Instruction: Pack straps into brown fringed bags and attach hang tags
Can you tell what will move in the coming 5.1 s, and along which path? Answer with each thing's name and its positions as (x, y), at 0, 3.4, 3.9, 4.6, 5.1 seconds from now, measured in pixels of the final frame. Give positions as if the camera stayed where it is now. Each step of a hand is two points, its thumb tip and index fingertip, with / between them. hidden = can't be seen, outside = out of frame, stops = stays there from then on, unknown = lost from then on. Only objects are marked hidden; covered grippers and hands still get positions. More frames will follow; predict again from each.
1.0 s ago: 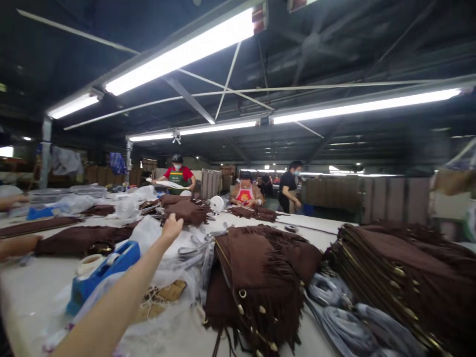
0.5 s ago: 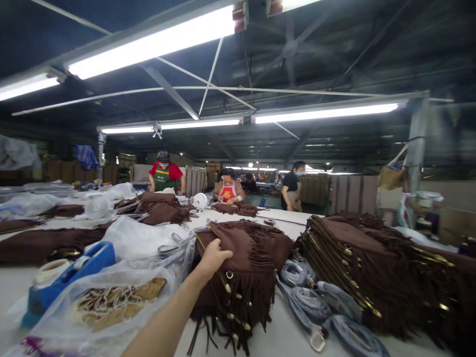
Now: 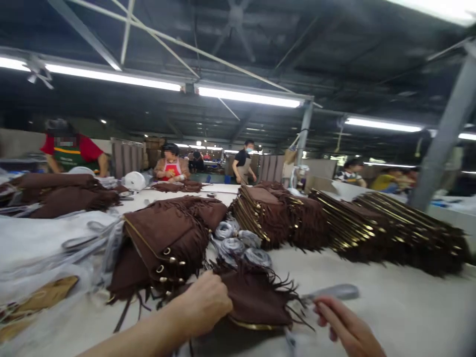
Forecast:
brown fringed bag: (253, 296) hidden (230, 271) (240, 292) (233, 290)

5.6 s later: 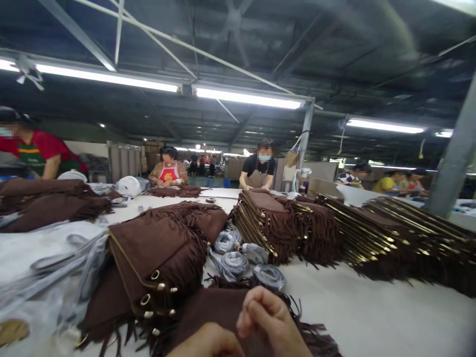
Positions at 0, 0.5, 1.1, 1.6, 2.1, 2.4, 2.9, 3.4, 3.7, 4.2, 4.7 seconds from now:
brown fringed bag: (227, 317) (241, 346) (231, 332) (224, 327) (229, 336) (231, 335) (233, 335) (232, 329) (225, 328) (220, 322) (240, 315)
left hand: outside outside/(251, 333) (231, 300)/(229, 307) (263, 339)/(277, 339) (266, 337)/(278, 325) (272, 343)/(283, 326) (271, 336)/(282, 339) (265, 331)/(275, 340) (258, 322)/(264, 332) (259, 305)/(260, 319) (255, 259)/(258, 258)
right hand: (246, 301)/(243, 314) (299, 309)/(300, 315) (267, 333)/(279, 349) (269, 321)/(276, 334) (293, 350)/(291, 356) (296, 347)/(297, 350) (293, 347)/(293, 352) (281, 337)/(277, 344) (272, 329)/(269, 337) (258, 314)/(260, 328) (262, 326)/(261, 337)

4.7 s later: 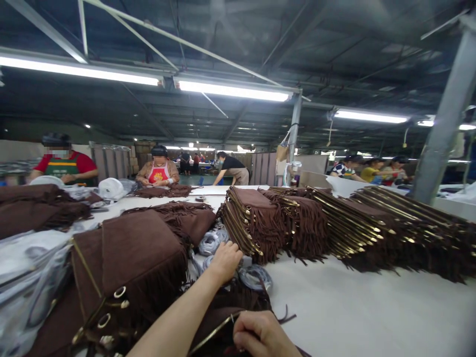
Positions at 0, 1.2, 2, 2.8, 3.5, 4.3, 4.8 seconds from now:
brown fringed bag: (223, 322) (207, 346) (207, 352) outside stops
coiled strap wrapped in plastic: (242, 260) (194, 289) (182, 331) (186, 340) (185, 338) (186, 341) (185, 343)
left hand: (237, 261)/(241, 260) (211, 253)/(212, 262) (223, 306)/(231, 305) (229, 299)/(232, 311) (234, 313)/(233, 332) (233, 314)/(230, 334) (236, 315)/(236, 336)
right hand: (238, 340)/(237, 353) (236, 333)/(238, 345) (236, 324)/(239, 336) (240, 313)/(244, 319) (242, 307)/(241, 310) (238, 312)/(239, 328) (241, 312)/(241, 328)

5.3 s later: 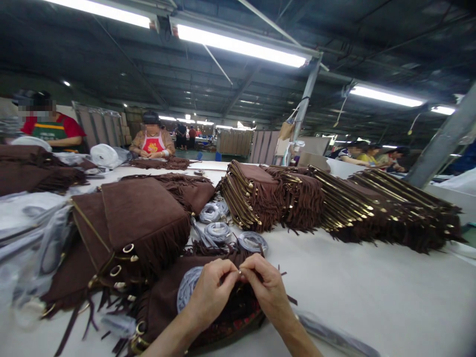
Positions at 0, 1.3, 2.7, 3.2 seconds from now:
brown fringed bag: (203, 302) (214, 300) (216, 308) (210, 308)
coiled strap wrapped in plastic: (192, 290) (192, 313) hidden hidden
left hand: (236, 272)/(239, 286) (190, 262)/(197, 267) (181, 280)/(186, 289) (184, 300)/(185, 303)
right hand: (243, 269)/(243, 280) (196, 337)/(200, 323) (227, 347)/(206, 318) (209, 311)/(196, 293)

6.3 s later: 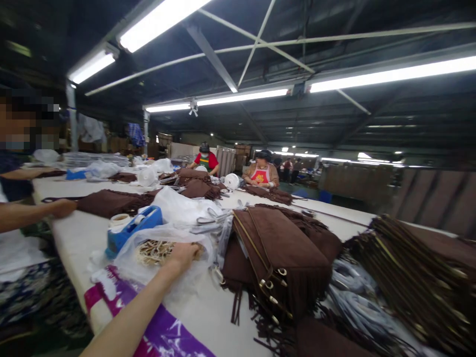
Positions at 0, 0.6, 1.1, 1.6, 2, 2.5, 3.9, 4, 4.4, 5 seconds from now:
brown fringed bag: (327, 339) (327, 339) (327, 339) (327, 339) (327, 339) (327, 339) outside outside outside outside
brown paper hang tag with string: (198, 249) (197, 250) outside outside outside hidden hidden hidden hidden hidden
left hand: (192, 257)/(197, 256) (194, 251)/(192, 258) outside outside outside unknown

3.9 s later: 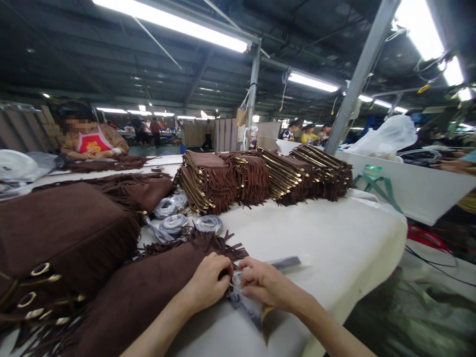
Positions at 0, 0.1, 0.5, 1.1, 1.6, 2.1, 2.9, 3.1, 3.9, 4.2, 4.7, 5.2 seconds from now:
brown fringed bag: (152, 296) (150, 297) (152, 293) (143, 299) (141, 302) (143, 300) (137, 302) (138, 301) (141, 301) (140, 307) stops
brown paper hang tag with string: (266, 319) (266, 316) (282, 316) (264, 304) (261, 307) (261, 299) (262, 303) (261, 303) (257, 297) hidden hidden hidden
left hand: (225, 278)/(231, 280) (226, 277)/(227, 283) (230, 271)/(230, 276) (230, 266)/(236, 273) (226, 274)/(229, 279) (224, 277)/(230, 271) (226, 262)/(225, 271) (227, 263)/(226, 271) (226, 275)/(230, 278) (226, 277)/(229, 279) (225, 276)/(229, 278) (224, 278)/(229, 282)
right hand: (245, 291)/(246, 296) (245, 288)/(245, 291) (243, 268)/(247, 277) (229, 267)/(235, 275) (236, 273)/(242, 285) (241, 265)/(245, 275) (230, 265)/(231, 273) (231, 268)/(232, 275) (240, 271)/(244, 278) (239, 273)/(241, 280) (239, 271)/(236, 278) (235, 274)/(236, 283)

